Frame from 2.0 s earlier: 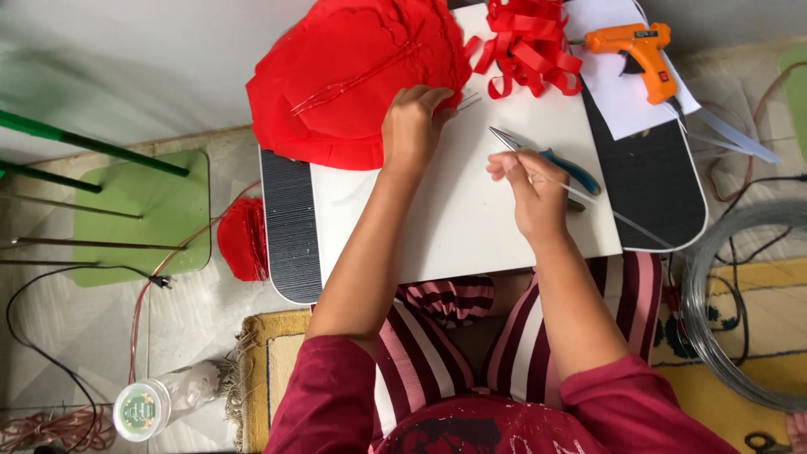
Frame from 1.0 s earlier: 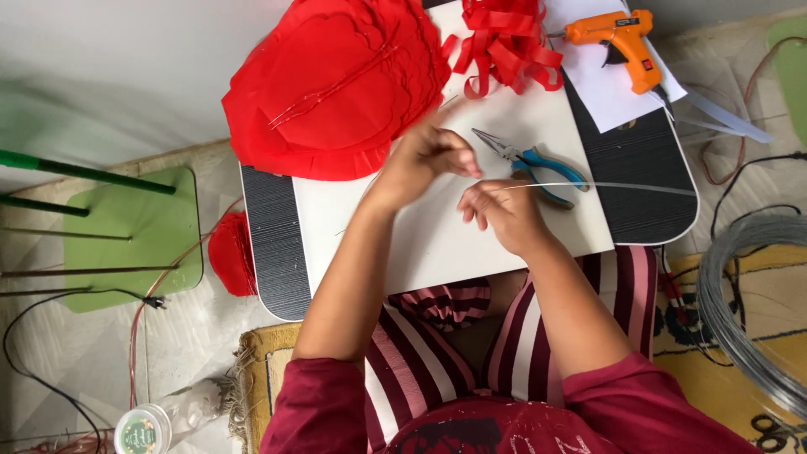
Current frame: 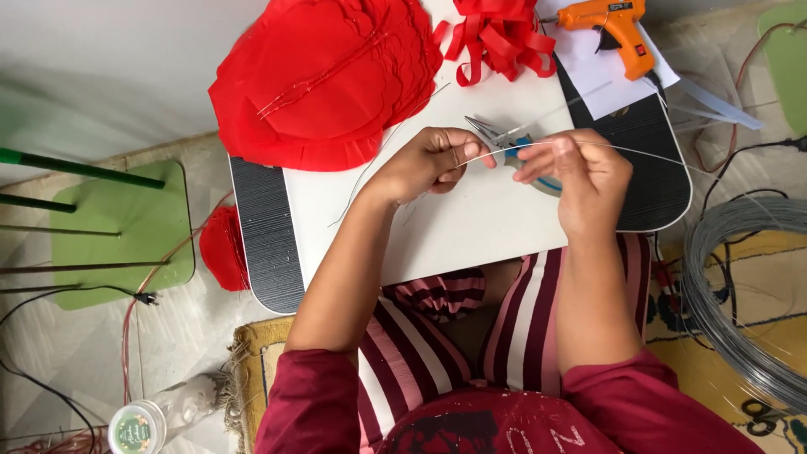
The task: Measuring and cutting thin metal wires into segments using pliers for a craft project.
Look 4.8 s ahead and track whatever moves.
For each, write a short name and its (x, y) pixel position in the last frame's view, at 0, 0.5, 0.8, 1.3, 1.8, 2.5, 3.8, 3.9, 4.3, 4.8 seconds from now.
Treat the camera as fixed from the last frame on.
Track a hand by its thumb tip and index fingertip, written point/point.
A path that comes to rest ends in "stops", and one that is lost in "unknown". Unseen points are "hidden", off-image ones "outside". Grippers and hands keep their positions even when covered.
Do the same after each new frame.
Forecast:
long thin metal wire: (567, 141) (574, 139) (574, 147) (585, 129) (567, 131) (552, 132) (570, 160) (584, 153) (584, 137) (578, 128)
short thin metal wire: (485, 145) (477, 146) (476, 139) (486, 126) (495, 114) (488, 119) (491, 134) (499, 129) (506, 121) (507, 118)
left hand: (478, 146)/(483, 164) (468, 145)/(473, 166) (466, 138)/(471, 161) (486, 164)/(499, 161) (421, 98)/(429, 97) (412, 98)/(414, 83) (425, 104)/(425, 94) (429, 105)/(428, 95) (432, 104)/(439, 90) (433, 105)/(445, 108)
right hand: (562, 138)/(537, 145) (510, 135)/(491, 135) (510, 139)/(487, 131) (527, 121)/(518, 135) (591, 124)/(568, 127) (569, 135)/(566, 121) (541, 157)/(540, 148) (559, 147)/(554, 139) (592, 132)/(586, 125) (588, 128)/(587, 120)

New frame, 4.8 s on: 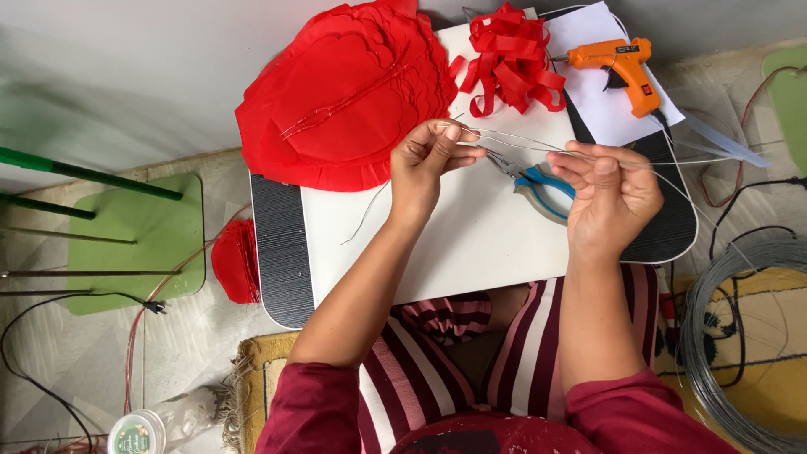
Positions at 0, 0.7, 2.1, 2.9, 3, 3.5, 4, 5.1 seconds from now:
long thin metal wire: (593, 156) (588, 156) (602, 157) (602, 150) (607, 152) (596, 165) (600, 174) (492, 148)
left hand: (452, 129)/(464, 131) (448, 127)/(453, 119) (474, 144)/(476, 136) (459, 150)/(479, 147) (454, 146)/(478, 159) (528, 164)/(527, 184) (495, 173)/(517, 179) (457, 140)/(466, 155)
right hand: (603, 157)/(602, 149) (613, 159)/(583, 160) (621, 159)/(610, 157) (622, 151)/(615, 151) (619, 147)/(610, 153) (563, 165)/(553, 170) (534, 176)/(520, 173) (557, 163)/(557, 135)

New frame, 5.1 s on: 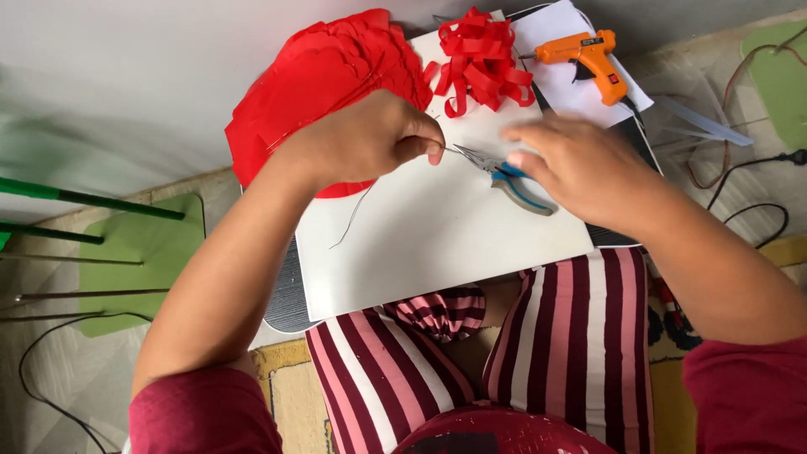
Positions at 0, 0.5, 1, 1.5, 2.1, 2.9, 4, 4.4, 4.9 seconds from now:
blue-handled needle-nose pliers: (501, 173) (501, 173) (501, 173) (501, 173) (501, 173) (501, 173) (509, 183) (543, 235) (578, 255)
long thin metal wire: (454, 150) (484, 153) (502, 152) (488, 160) (511, 154) (503, 151) (556, 143) (558, 143) (563, 143)
short thin metal wire: hidden hidden (464, 154) (425, 165) (418, 179) hidden (389, 178) (379, 171) (379, 170)
left hand: (421, 145)/(431, 158) (456, 154)/(475, 155) (441, 156)/(451, 165) (418, 167)/(424, 186) (416, 180)/(419, 197) (486, 161)/(494, 159) (461, 150)/(474, 144) (451, 146)/(462, 139) (448, 144)/(459, 137)
right hand: (516, 160)/(516, 136) (499, 141)/(507, 166) (543, 143)/(524, 151) (542, 157)/(517, 159) (583, 131)/(545, 146) (535, 148)/(516, 146) (504, 207)/(523, 196) (536, 255)/(550, 248) (600, 276)/(577, 267)

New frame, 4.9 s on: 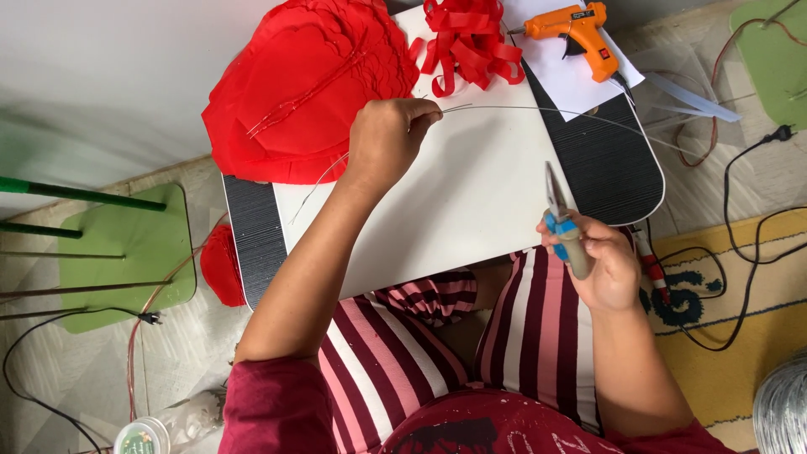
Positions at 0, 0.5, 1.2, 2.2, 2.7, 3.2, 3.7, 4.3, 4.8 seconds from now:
blue-handled needle-nose pliers: (561, 227) (587, 248) (526, 201) (486, 176) (486, 176) (487, 168) stops
long thin metal wire: (542, 108) (539, 92) (542, 93) (460, 191) (460, 191) (460, 191) (385, 159) (311, 106) (291, 97)
short thin metal wire: (357, 148) (348, 136) (345, 141) (310, 99) (325, 95) (252, 86) (256, 88) (298, 95) (310, 109)
left hand: (427, 118)/(438, 110) (424, 100)/(429, 90) (434, 99)/(433, 92) (300, 91)/(308, 80) (318, 86)/(330, 77) (251, 91)/(254, 79) (258, 104)/(264, 77) (288, 87)/(300, 61) (295, 92)/(301, 72)
right hand: (584, 247)/(561, 239) (580, 262)/(575, 261) (514, 221)/(533, 211) (485, 191)/(496, 167) (491, 190)/(497, 167) (495, 218)/(509, 218) (422, 194)/(421, 190) (347, 129)/(344, 131) (343, 147)/(342, 152)

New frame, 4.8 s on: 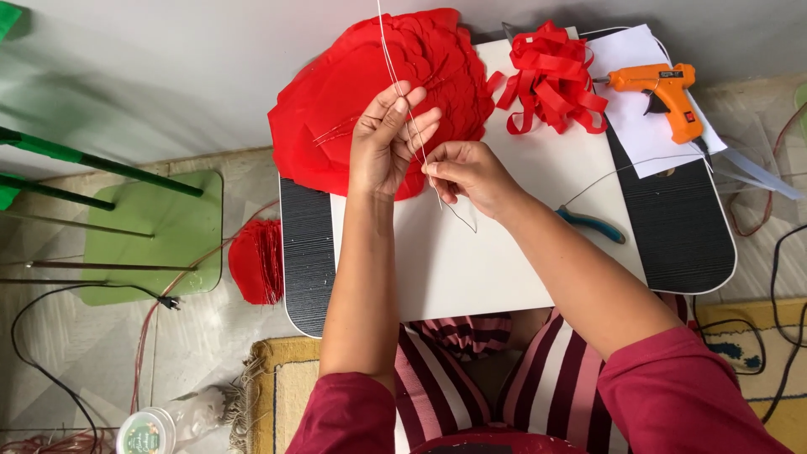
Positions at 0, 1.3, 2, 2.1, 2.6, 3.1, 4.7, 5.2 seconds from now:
long thin metal wire: (410, 116) (451, 91) (494, 105) (493, 103) (494, 113) (501, 112) hidden hidden
short thin metal wire: (406, 124) (437, 109) (472, 140) (473, 140) (471, 139) (472, 141) hidden hidden
left hand: (396, 104)/(406, 85) (452, 133)/(447, 103) (479, 159)/(480, 137) (478, 158)/(480, 139) (474, 151)/(482, 140) (477, 153)/(486, 142) (367, 98)/(373, 84) (389, 118)/(393, 109)
right hand: (431, 168)/(429, 173) (445, 160)/(444, 167) (492, 126)/(492, 127) (493, 128)/(491, 129) (493, 131)/(495, 129) (497, 127)/(502, 127) unknown

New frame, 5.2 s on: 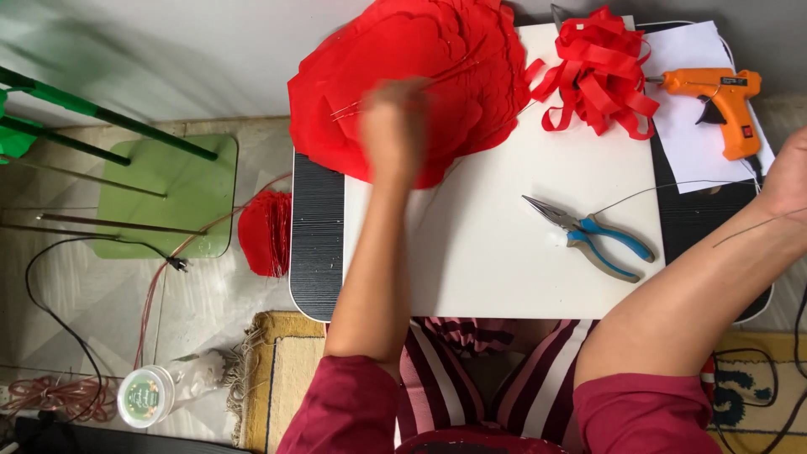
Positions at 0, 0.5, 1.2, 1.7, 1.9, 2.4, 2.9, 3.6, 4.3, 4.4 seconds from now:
long thin metal wire: hidden hidden (770, 207) (772, 177) (783, 170) (742, 159) (569, 111) (551, 109) (591, 98) (592, 91)
short thin metal wire: hidden (443, 193) (443, 193) (443, 193) (471, 151) (506, 115) (526, 124) (540, 132) (573, 118) (571, 117)
red-wrapped wire: (410, 82) (423, 86) (441, 71) (441, 63) (452, 72) stops
left hand: (422, 103)/(428, 94) (368, 112)/(366, 110) (437, 114)/(443, 112) (419, 123)/(414, 113) (464, 150)/(457, 141) (489, 139)/(493, 136) (516, 162)/(526, 150) (521, 180)/(531, 163) (524, 170)/(542, 148) (524, 166)/(541, 149)

